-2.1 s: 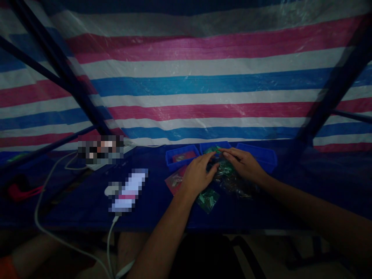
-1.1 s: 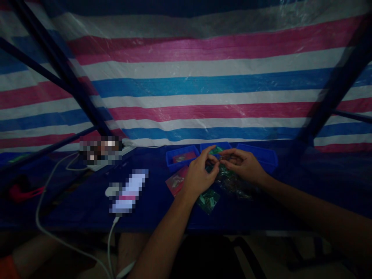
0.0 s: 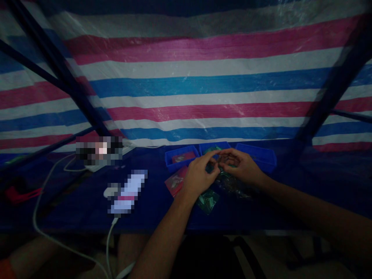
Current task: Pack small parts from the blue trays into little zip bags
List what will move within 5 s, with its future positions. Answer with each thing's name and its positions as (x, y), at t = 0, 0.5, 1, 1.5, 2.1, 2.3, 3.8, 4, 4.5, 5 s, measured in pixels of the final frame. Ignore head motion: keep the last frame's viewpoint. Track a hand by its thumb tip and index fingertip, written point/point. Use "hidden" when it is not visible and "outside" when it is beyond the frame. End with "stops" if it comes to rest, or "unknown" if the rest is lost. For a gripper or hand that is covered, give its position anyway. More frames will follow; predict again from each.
clear zip bag of small parts: (221, 163) (221, 163) (222, 163) (243, 150) hidden hidden hidden hidden hidden hidden
left hand: (217, 167)/(221, 152) (218, 170)/(222, 154) (217, 168)/(220, 154) (219, 169)/(220, 163) (220, 172)/(222, 170) (216, 168)/(220, 166) (217, 167)/(218, 157) (216, 167)/(219, 158) (218, 169)/(219, 160) (218, 168)/(221, 161)
right hand: (221, 167)/(218, 156) (221, 170)/(217, 157) (221, 168)/(217, 156) (237, 147)/(232, 143) (230, 155)/(228, 151) (223, 165)/(217, 160) (222, 168)/(218, 160) (222, 169)/(217, 161) (224, 168)/(219, 160) (224, 168)/(219, 156)

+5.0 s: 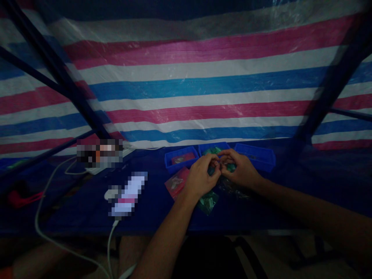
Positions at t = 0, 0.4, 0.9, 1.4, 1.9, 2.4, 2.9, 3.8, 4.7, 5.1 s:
clear zip bag of small parts: (220, 164) (219, 163) (219, 162) (219, 161) (221, 162) (217, 160) (215, 159) (233, 152) hidden hidden
green zip bag of small parts: hidden hidden hidden hidden hidden hidden hidden (222, 168) (222, 168) (219, 158)
left hand: (218, 169)/(220, 162) (216, 166)/(218, 160) (215, 164)/(217, 161) (215, 164)/(216, 159) (221, 166)/(221, 160) (219, 163)/(216, 154) (215, 162)/(215, 148) (216, 163)/(215, 152) (211, 164)/(215, 158) (217, 162)/(218, 152)
right hand: (223, 168)/(218, 156) (223, 165)/(219, 156) (220, 165)/(219, 155) (220, 163)/(221, 155) (222, 161)/(225, 155) (223, 164)/(219, 156) (221, 161)/(219, 154) (227, 152)/(227, 147) (223, 164)/(218, 160) (219, 166)/(218, 158)

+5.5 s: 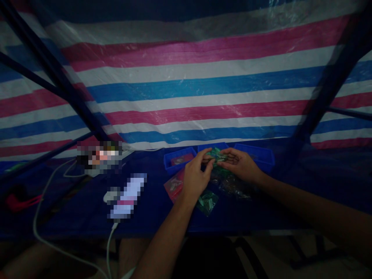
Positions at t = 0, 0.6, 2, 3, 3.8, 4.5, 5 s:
left hand: (214, 162)/(213, 150) (215, 163)/(212, 147) (213, 161)/(214, 160) (217, 164)/(220, 160) (218, 163)/(217, 150) (214, 166)/(220, 159) (205, 158)/(207, 151)
right hand: (219, 165)/(220, 156) (222, 163)/(222, 154) (221, 159)/(220, 158) (224, 155)/(219, 157) (223, 155)/(223, 157) (225, 151)/(234, 164) (222, 156)/(221, 157)

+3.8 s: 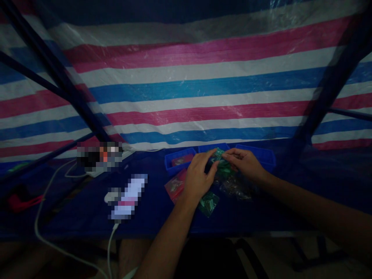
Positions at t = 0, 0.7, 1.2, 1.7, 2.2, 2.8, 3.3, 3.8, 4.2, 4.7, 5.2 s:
green zip bag of small parts: hidden hidden (222, 169) (222, 169) (222, 169) (222, 169) (222, 169) (222, 169) (216, 163) (217, 159) (217, 159)
left hand: (218, 164)/(218, 151) (215, 166)/(221, 160) (206, 159)/(208, 152) (212, 163)/(209, 147) (204, 168)/(209, 164) (204, 169)/(211, 161) (203, 164)/(205, 154) (214, 166)/(214, 156) (217, 167)/(217, 157) (218, 165)/(216, 161) (215, 161)/(214, 155)
right hand: (224, 156)/(224, 158) (226, 152)/(235, 165) (223, 157)/(222, 158) (225, 159)/(217, 160) (224, 161)/(218, 160) (224, 161)/(217, 151) (224, 160)/(219, 157) (223, 163)/(219, 161) (220, 166)/(217, 160) (223, 160)/(220, 154) (223, 163)/(219, 156)

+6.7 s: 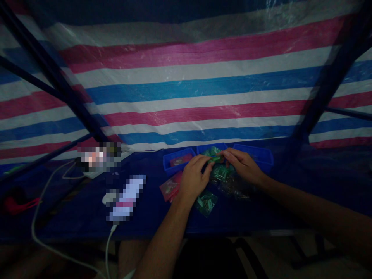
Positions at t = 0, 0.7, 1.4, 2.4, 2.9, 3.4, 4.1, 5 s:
green zip bag of small parts: (216, 159) (215, 162) (214, 160) (215, 158) (213, 155) (210, 153) (210, 153) hidden
pink zip bag of small parts: (171, 187) (171, 187) (171, 187) (171, 187) (171, 187) (171, 187) (178, 174) (218, 155)
left hand: (213, 164)/(215, 160) (215, 165)/(217, 163) (213, 164)/(215, 159) (220, 169)/(218, 157) (209, 159)/(210, 154) (193, 161)/(198, 155) (183, 171)/(184, 168) (212, 159)/(210, 146)
right hand: (224, 156)/(220, 161) (220, 165)/(220, 162) (220, 164)/(218, 162) (220, 162)/(219, 157) (221, 163)/(216, 161) (221, 164)/(216, 158) (220, 165)/(216, 148) (221, 158)/(221, 155)

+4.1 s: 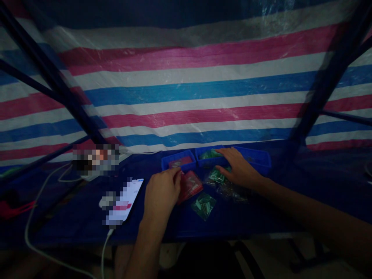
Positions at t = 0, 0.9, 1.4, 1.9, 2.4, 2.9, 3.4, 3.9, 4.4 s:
pink zip bag of small parts: (176, 177) (216, 158) (216, 157) (214, 158) stops
left hand: (181, 174)/(182, 170) (210, 161)/(208, 148) (207, 159)/(205, 150) (210, 163)/(212, 160) (211, 162)/(211, 160) (207, 159)/(208, 159) (217, 166)/(216, 161) (209, 160)/(212, 159) (211, 162)/(213, 160)
right hand: (219, 167)/(214, 151) (220, 161)/(219, 157) (221, 159)/(223, 157) (221, 157)/(220, 158) (219, 162)/(221, 159) (221, 158)/(221, 156) (221, 158)/(216, 160) (221, 158)/(222, 151) (221, 160)/(221, 158)

